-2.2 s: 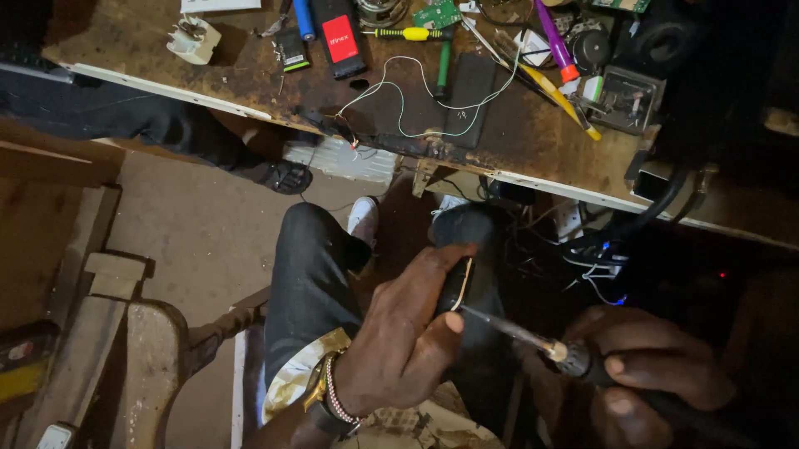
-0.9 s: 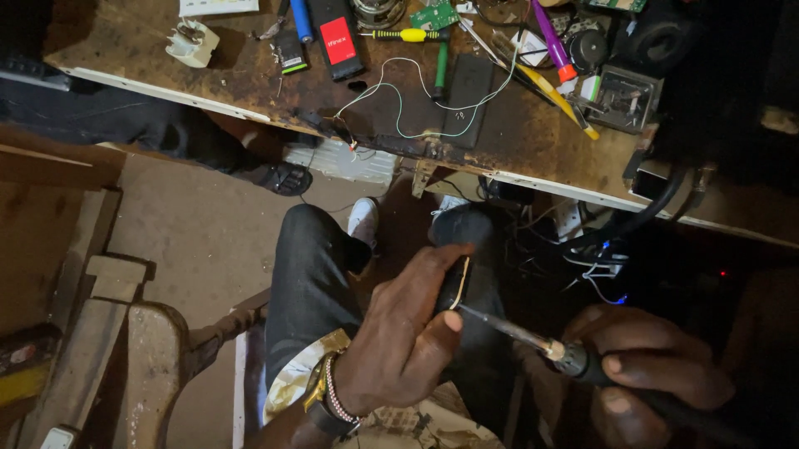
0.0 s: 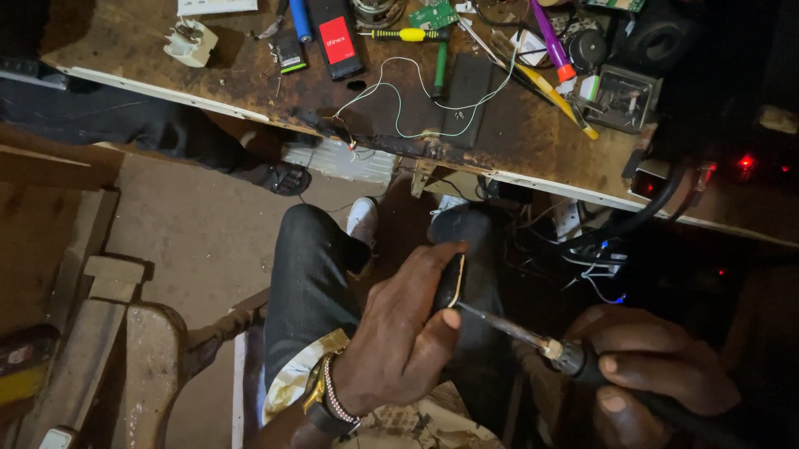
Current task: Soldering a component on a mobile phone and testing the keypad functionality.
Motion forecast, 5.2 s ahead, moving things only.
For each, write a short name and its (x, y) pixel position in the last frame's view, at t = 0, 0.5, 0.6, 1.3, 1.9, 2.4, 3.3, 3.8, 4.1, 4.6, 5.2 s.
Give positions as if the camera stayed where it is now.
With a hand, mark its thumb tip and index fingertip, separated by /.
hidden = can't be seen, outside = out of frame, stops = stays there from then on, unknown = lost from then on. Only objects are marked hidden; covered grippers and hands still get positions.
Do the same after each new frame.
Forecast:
black keypad mobile phone: (451, 282) (451, 283) (451, 281) (453, 280) (452, 282) (453, 284) (451, 284) (449, 284) (452, 283) (451, 282) (444, 298)
soldering iron with black handle: (576, 360) (590, 360) (580, 356) (576, 357) (575, 360) (577, 355) (572, 361) (576, 363) (575, 362) (575, 357) (592, 347)
left hand: (449, 309)/(467, 245) (447, 311)/(470, 241) (445, 309)/(469, 238) (447, 304)/(472, 237) (451, 309)/(470, 242) (450, 309)/(472, 243) (448, 310)/(470, 240) (445, 310)/(469, 241) (448, 310)/(471, 241) (447, 310)/(470, 241) (428, 274)/(485, 249)
right hand: (611, 393)/(610, 369) (629, 393)/(628, 369) (623, 390)/(615, 366) (618, 392)/(612, 365) (614, 395)/(608, 367) (618, 389)/(611, 362) (611, 396)/(607, 370) (616, 398)/(609, 369) (618, 396)/(612, 368) (619, 393)/(610, 364) (638, 385)/(628, 358)

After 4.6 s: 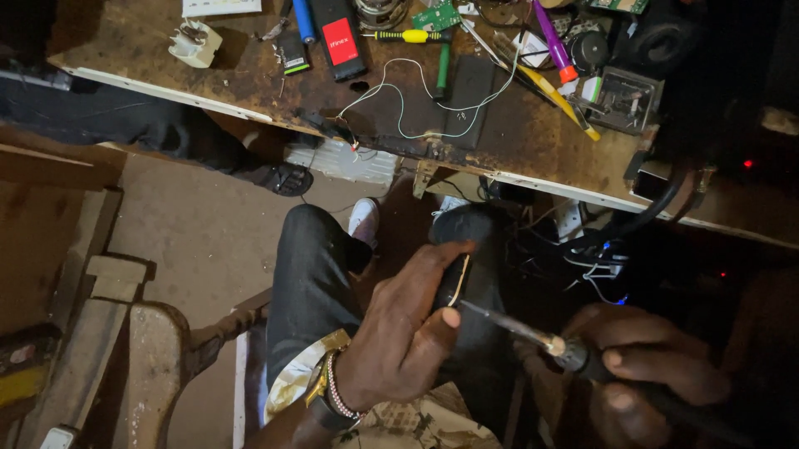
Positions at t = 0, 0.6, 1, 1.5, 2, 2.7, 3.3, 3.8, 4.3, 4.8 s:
black keypad mobile phone: (453, 282) (446, 298) (443, 305) (453, 308) (453, 308) (455, 308) stops
soldering iron with black handle: (577, 357) (593, 348) (605, 353) (575, 377) (570, 374) (573, 375) stops
left hand: (449, 309)/(472, 241) (430, 274)/(487, 250) (412, 268)/(482, 270) (397, 338)/(484, 275) (405, 335)/(483, 272) (413, 337)/(484, 272) (424, 334)/(481, 271) stops
right hand: (621, 393)/(612, 364) (639, 385)/(629, 359) (651, 391)/(645, 358) (621, 407)/(607, 377) (611, 405)/(604, 380) (619, 404)/(606, 375) (612, 406)/(603, 382) (615, 410)/(604, 382) (618, 410)/(609, 384) (622, 412)/(612, 384)

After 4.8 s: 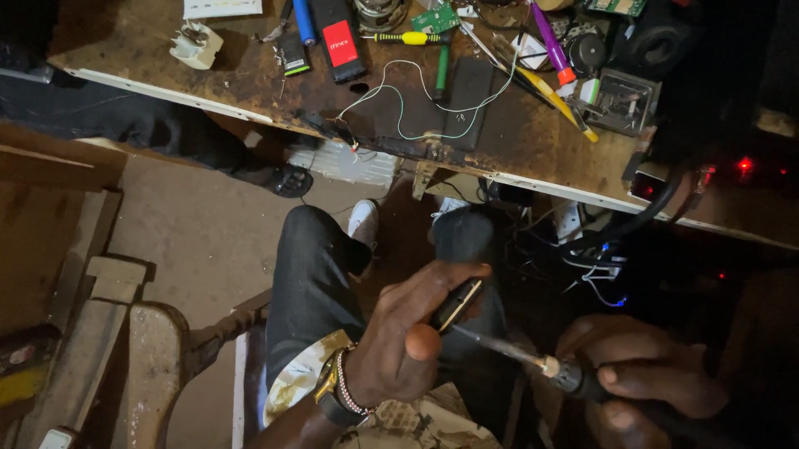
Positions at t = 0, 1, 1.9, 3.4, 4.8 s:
black keypad mobile phone: (458, 303) (456, 302) (462, 287) (463, 287) (448, 322)
soldering iron with black handle: (573, 378) (608, 357) (596, 347) (581, 354) (594, 351)
left hand: (424, 330)/(485, 268) (417, 309)/(489, 278) (456, 309)/(486, 244) (462, 310)/(476, 242) (410, 276)/(491, 288)
right hand: (619, 409)/(609, 381) (654, 387)/(649, 360) (638, 374)/(636, 352) (628, 386)/(616, 364) (640, 383)/(632, 355)

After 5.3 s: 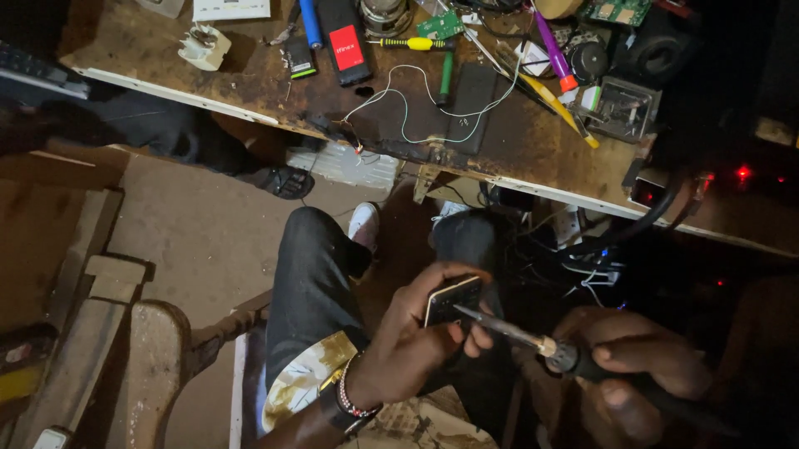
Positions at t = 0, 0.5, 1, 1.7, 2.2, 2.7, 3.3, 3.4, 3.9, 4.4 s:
black keypad mobile phone: (452, 309) (457, 310) (456, 310) (457, 309) (457, 307) (452, 305) (451, 303) (452, 304) (444, 323) (444, 333)
soldering iron with black handle: (567, 358) (554, 357) (556, 358) (563, 357) (561, 364) (559, 363) (565, 355) (567, 353) (587, 346) (588, 350)
left hand: (467, 325)/(491, 283) (468, 332)/(498, 288) (462, 338)/(495, 286) (468, 332)/(494, 284) (468, 330)/(493, 286) (455, 324)/(485, 279) (462, 319)/(483, 279) (456, 321)/(483, 278) (427, 289)/(483, 286) (407, 281)/(496, 294)
right hand: (616, 387)/(603, 363) (591, 380)/(583, 356) (594, 384)/(585, 362) (606, 387)/(596, 362) (604, 394)/(591, 363) (600, 393)/(589, 367) (609, 383)/(597, 361) (612, 386)/(600, 359) (630, 375)/(622, 351) (636, 377)/(627, 353)

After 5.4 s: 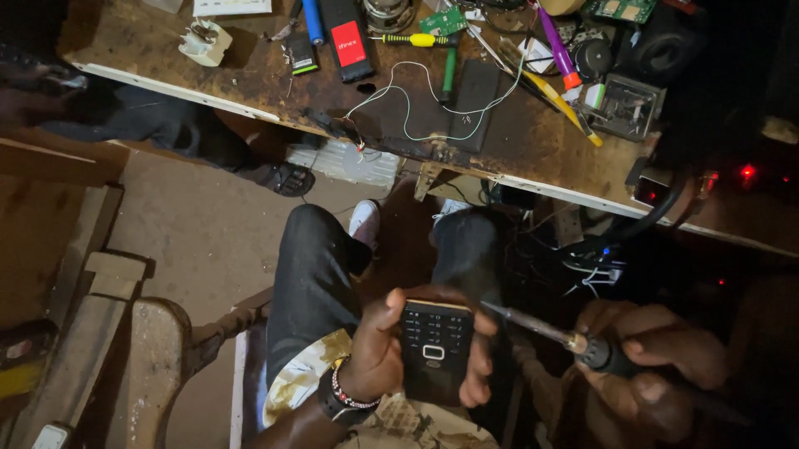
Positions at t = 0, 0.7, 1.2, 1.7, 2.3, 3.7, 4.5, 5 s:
black keypad mobile phone: (434, 350) (446, 318) (442, 308) (443, 305) (443, 304) (431, 304) (434, 310) (437, 316)
soldering iron with black handle: (599, 354) (603, 361) (596, 364) (588, 364) (586, 364) (605, 358) (610, 358) (600, 352)
left hand: (397, 291)/(493, 329) (463, 334)/(490, 302) (455, 323)/(486, 294) (457, 319)/(490, 294) (454, 317)/(490, 294) (454, 317)/(473, 295) (476, 332)/(474, 303) (481, 330)/(472, 303)
right hand: (638, 384)/(637, 355) (649, 395)/(638, 360) (646, 392)/(630, 364) (636, 398)/(623, 367) (633, 393)/(618, 369) (654, 394)/(640, 363) (659, 391)/(647, 360) (631, 371)/(638, 352)

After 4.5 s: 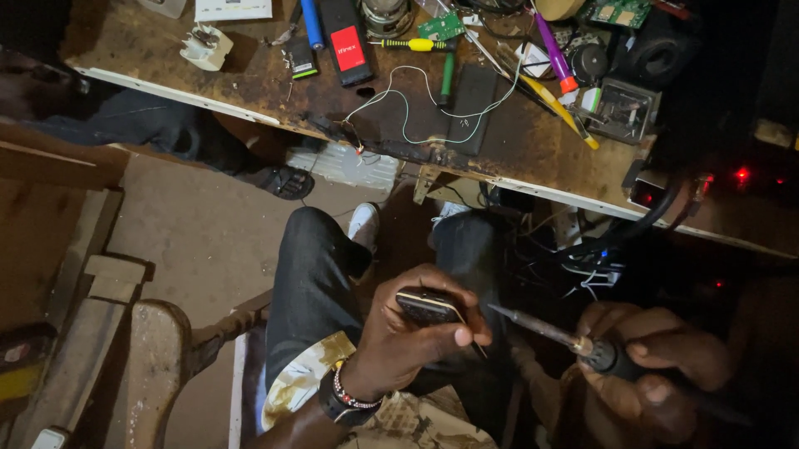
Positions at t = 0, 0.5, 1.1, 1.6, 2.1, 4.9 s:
black keypad mobile phone: (432, 309) (436, 315) (435, 318) (448, 332) (422, 301) (438, 269)
soldering iron with black handle: (607, 357) (597, 350) (589, 339) (590, 337) (588, 329) hidden
left hand: (473, 331)/(472, 303) (479, 329)/(470, 303) (472, 324)/(465, 310) (490, 347)/(484, 308) (464, 315)/(463, 286) (407, 280)/(400, 271)
right hand: (655, 389)/(642, 358) (627, 370)/(634, 351) (632, 363)/(621, 337) (633, 362)/(625, 337) (628, 356)/(617, 326) (709, 294)/(698, 278)

